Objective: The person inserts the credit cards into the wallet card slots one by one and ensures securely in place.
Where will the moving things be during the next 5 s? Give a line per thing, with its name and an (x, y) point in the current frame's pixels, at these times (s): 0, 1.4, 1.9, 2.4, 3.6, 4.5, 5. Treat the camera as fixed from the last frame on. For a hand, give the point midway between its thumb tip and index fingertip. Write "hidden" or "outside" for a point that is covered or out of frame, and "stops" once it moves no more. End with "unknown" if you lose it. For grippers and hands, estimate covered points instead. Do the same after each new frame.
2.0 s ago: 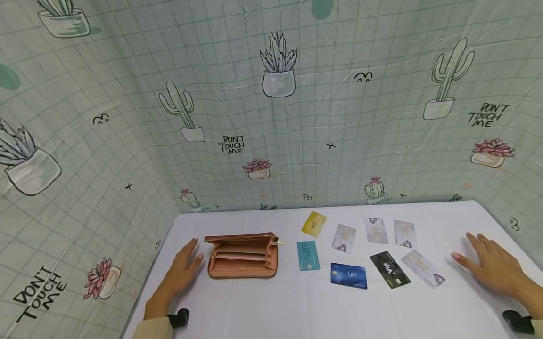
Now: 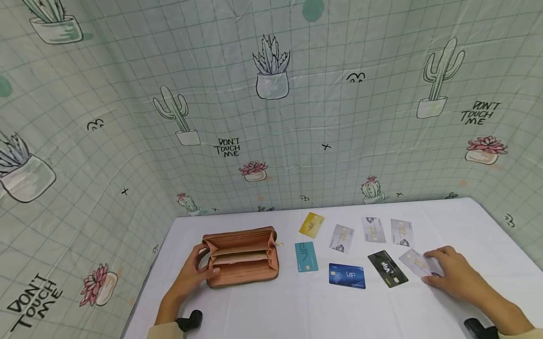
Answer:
silver VIP card: (419, 266) (418, 266) (417, 265) (405, 259) (352, 244) (300, 231) (272, 228)
right hand: (425, 265) (424, 266) (425, 257) (414, 250) (362, 242) (310, 229) (282, 225)

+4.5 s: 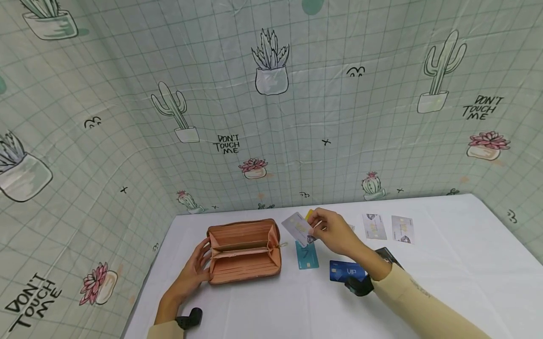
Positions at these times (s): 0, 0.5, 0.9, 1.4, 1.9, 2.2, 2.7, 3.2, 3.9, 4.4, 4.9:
silver VIP card: (300, 229) (272, 225) (254, 223) (239, 222) (232, 223) (230, 226) (228, 227) stops
right hand: (311, 227) (283, 223) (264, 220) (249, 220) (242, 221) (241, 222) (239, 223) (236, 223) stops

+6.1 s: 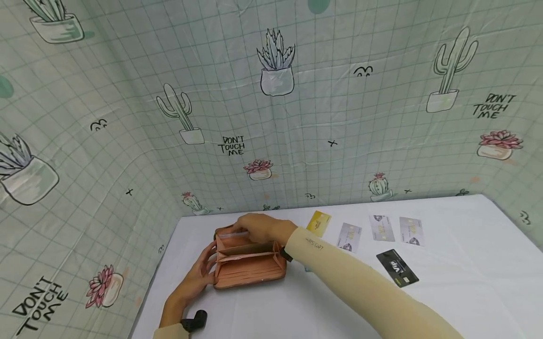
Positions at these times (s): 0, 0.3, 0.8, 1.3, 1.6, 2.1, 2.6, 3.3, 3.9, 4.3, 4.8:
right hand: (239, 234) (255, 225) (307, 215) (356, 225) (376, 237) (396, 250) (402, 260) (396, 263) (397, 264) (399, 260) (397, 249)

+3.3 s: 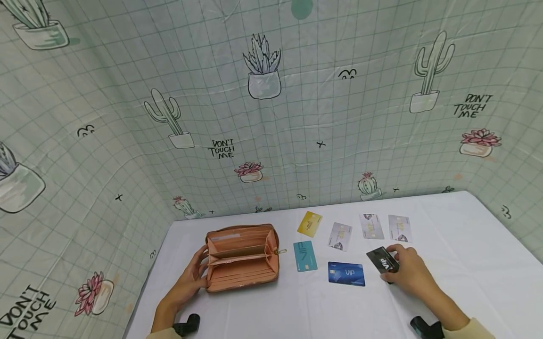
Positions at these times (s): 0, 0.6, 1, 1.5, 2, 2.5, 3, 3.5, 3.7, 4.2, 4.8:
black VIP card: (385, 264) (385, 264) (386, 267) (383, 258) (365, 245) (337, 234) (306, 226) (278, 218) (269, 218) (257, 221) (256, 224)
right hand: (386, 260) (386, 261) (388, 257) (385, 246) (369, 238) (343, 226) (314, 220) (285, 213) (277, 213) (264, 215) (263, 217)

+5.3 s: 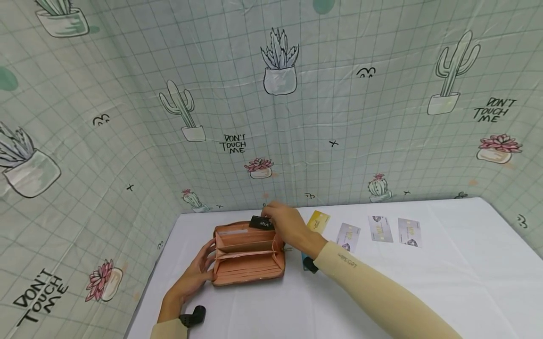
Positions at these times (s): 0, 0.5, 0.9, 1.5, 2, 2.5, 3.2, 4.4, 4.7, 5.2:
right hand: (268, 218) (265, 221) (265, 223) (266, 227) (271, 226) (316, 232) (351, 258) (351, 274) stops

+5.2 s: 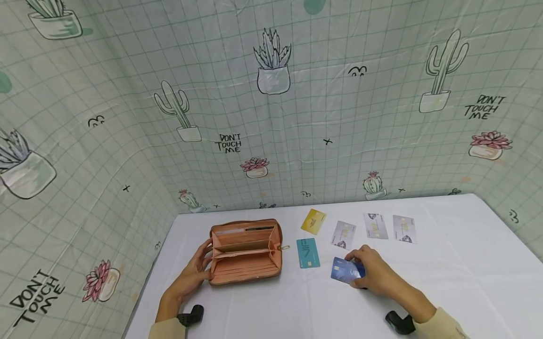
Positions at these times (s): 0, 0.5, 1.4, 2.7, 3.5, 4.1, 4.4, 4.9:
dark blue VIP card: (349, 271) (349, 273) (330, 254) (272, 224) (241, 224) (233, 222) stops
right hand: (347, 271) (347, 263) (333, 244) (278, 217) (249, 218) (242, 218) (240, 219) (238, 220)

